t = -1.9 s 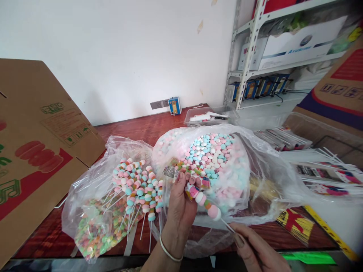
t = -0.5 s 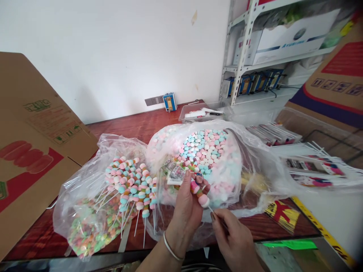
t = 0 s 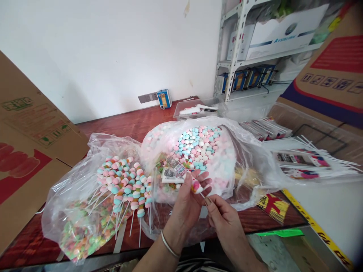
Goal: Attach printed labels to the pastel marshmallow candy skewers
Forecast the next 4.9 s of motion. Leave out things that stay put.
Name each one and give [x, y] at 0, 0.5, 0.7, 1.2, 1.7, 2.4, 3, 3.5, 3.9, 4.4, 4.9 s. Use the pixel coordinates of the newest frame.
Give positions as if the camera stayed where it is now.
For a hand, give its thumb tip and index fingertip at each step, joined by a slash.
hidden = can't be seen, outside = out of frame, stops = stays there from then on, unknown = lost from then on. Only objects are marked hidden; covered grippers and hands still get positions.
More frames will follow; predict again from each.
pastel marshmallow skewer: [190, 181] [190, 181] [187, 180] [185, 181] [185, 181] [195, 174] [196, 173] [188, 178] [192, 180] [185, 178] [190, 181]
printed clear candy wrapper: [183, 172] [186, 175] [182, 175] [182, 177] [182, 176] [194, 173] [196, 173] [185, 174] [189, 177] [183, 175] [187, 179]
left hand: [188, 171]/[197, 172] [189, 168]/[195, 171] [188, 170]/[192, 170] [184, 167]/[185, 171] [184, 167]/[186, 171] [201, 183]/[198, 181] [206, 190]/[204, 189] [185, 171]/[190, 167] [192, 175]/[197, 173] [184, 171]/[188, 173] [189, 175]/[194, 176]
right hand: [206, 198]/[203, 207] [204, 206]/[201, 199] [206, 204]/[203, 198] [205, 209]/[200, 209] [201, 206]/[198, 211] [211, 192]/[210, 197] [210, 191]/[206, 194] [206, 197]/[203, 197] [205, 191]/[202, 187] [205, 193]/[204, 195] [204, 186]/[202, 192]

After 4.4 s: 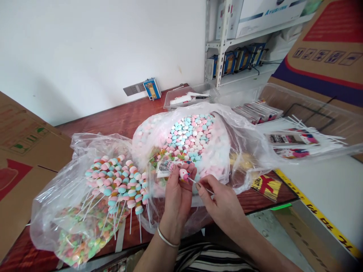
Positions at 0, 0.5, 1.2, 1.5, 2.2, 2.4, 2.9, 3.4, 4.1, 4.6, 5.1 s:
pastel marshmallow skewer: [180, 172] [185, 175] [179, 172] [179, 172] [183, 176] [187, 178] [195, 170] [196, 170] [198, 169] [186, 170] [185, 169]
printed clear candy wrapper: [178, 169] [182, 172] [177, 170] [177, 169] [181, 173] [185, 175] [195, 168] [196, 169] [198, 167] [185, 168] [183, 167]
left hand: [178, 165]/[182, 166] [184, 169]/[189, 168] [176, 166]/[181, 165] [176, 166]/[181, 167] [182, 168]/[187, 167] [187, 170]/[192, 169] [204, 181]/[196, 167] [199, 182]/[197, 176] [204, 177]/[199, 177] [187, 168]/[186, 165] [185, 169]/[188, 165]
right hand: [201, 185]/[200, 187] [200, 178]/[198, 183] [196, 184]/[197, 191] [195, 182]/[196, 193] [198, 183]/[198, 183] [196, 185]/[192, 184] [206, 175]/[204, 177] [204, 179]/[202, 183] [208, 176]/[203, 177] [208, 184]/[206, 185] [206, 184]/[204, 197]

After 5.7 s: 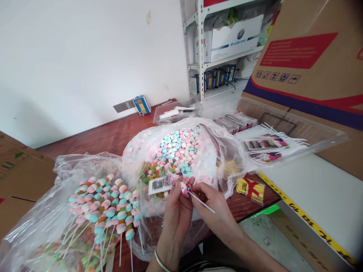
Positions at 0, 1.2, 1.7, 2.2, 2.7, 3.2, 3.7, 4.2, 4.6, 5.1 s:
pastel marshmallow skewer: [180, 185] [182, 186] [181, 187] [179, 189] [177, 186] [172, 181] [177, 180] [179, 180] [171, 185] [172, 185]
printed clear candy wrapper: [179, 184] [181, 184] [180, 186] [178, 187] [176, 184] [171, 180] [176, 178] [179, 180] [171, 185] [172, 185]

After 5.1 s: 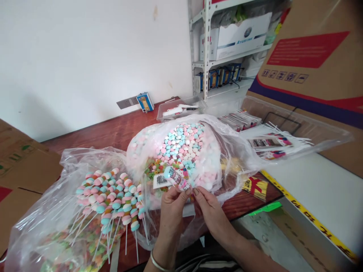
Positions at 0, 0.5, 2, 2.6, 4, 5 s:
pastel marshmallow skewer: [178, 179] [165, 180] [171, 184] [193, 174] hidden hidden
printed clear candy wrapper: [178, 179] [165, 180] [171, 184] [193, 174] hidden hidden
left hand: [190, 189]/[189, 187] [175, 195]/[175, 197] [183, 201]/[184, 201] [200, 185]/[200, 188] unknown
right hand: [192, 189]/[192, 200] [191, 198]/[193, 207] [247, 184]/[242, 185] [234, 189]/[234, 189] [239, 177]/[236, 180] unknown

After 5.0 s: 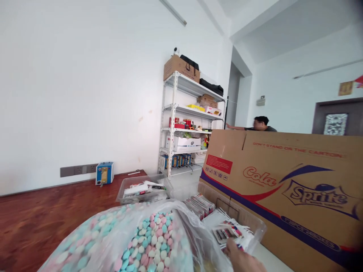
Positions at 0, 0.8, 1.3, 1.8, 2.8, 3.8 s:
gold twist tie: hidden [178, 190] outside outside outside outside

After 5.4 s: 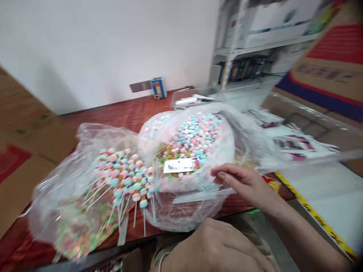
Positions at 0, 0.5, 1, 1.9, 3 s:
printed clear candy wrapper: [181, 165] [180, 165] [181, 159] [188, 166] [191, 168]
right hand: [217, 177]/[210, 177] [195, 161]/[194, 152] [198, 151]/[192, 152] [203, 163]/[210, 176] [205, 178]/[197, 173]

